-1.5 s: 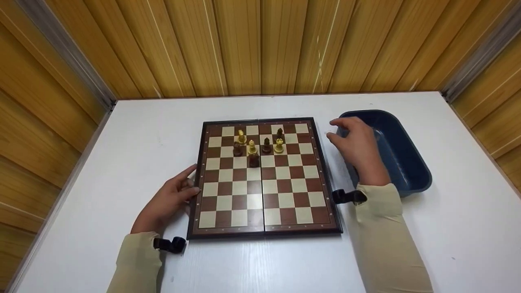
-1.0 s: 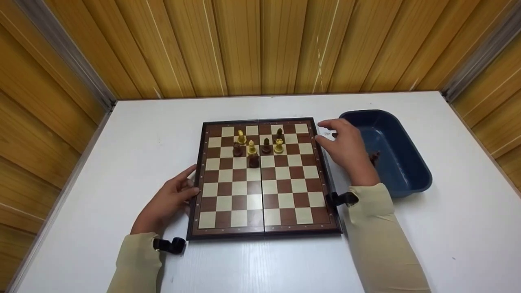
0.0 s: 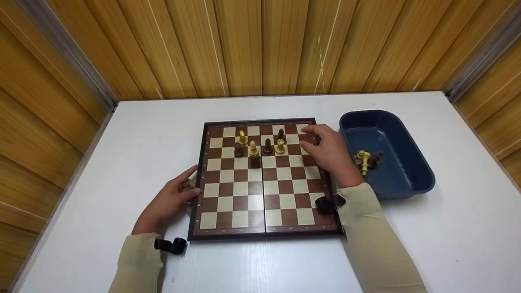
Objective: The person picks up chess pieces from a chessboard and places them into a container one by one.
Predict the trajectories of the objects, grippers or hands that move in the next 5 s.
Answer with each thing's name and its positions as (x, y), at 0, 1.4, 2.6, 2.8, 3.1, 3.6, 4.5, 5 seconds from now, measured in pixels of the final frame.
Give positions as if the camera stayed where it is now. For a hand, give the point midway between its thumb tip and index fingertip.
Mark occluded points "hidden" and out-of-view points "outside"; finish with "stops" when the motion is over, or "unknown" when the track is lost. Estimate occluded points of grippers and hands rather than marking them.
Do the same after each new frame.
right hand: (306, 138) (287, 145) (286, 149) (286, 149) (286, 148) (287, 144) (289, 142) (292, 142)

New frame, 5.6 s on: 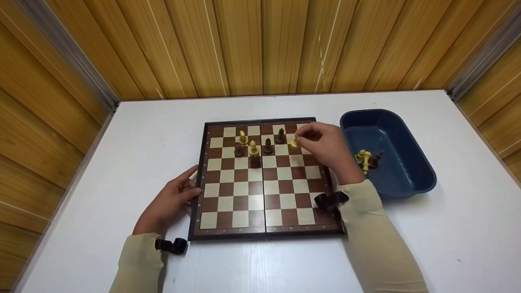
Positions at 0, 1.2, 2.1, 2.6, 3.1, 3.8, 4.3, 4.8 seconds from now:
cream chess queen: (296, 142) (319, 132) (338, 128) (350, 126) (357, 128) (359, 136) (359, 142) (349, 138)
right hand: (301, 140) (327, 129) (347, 126) (356, 122) (365, 124) (365, 133) (366, 137) (366, 138)

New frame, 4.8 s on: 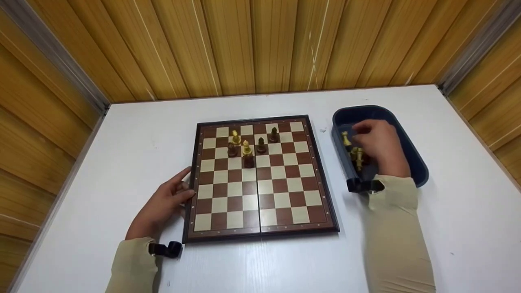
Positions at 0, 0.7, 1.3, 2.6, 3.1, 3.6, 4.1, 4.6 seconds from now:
right hand: (359, 135) (354, 134) (348, 132) (309, 126) (291, 126) (278, 130) stops

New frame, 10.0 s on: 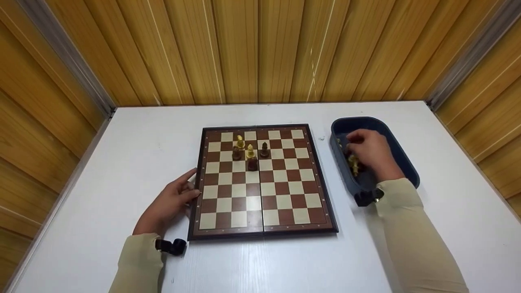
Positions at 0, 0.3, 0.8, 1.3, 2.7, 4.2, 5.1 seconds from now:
right hand: (353, 143) (352, 140) (342, 137) (330, 137) (301, 141) (272, 146) (268, 147)

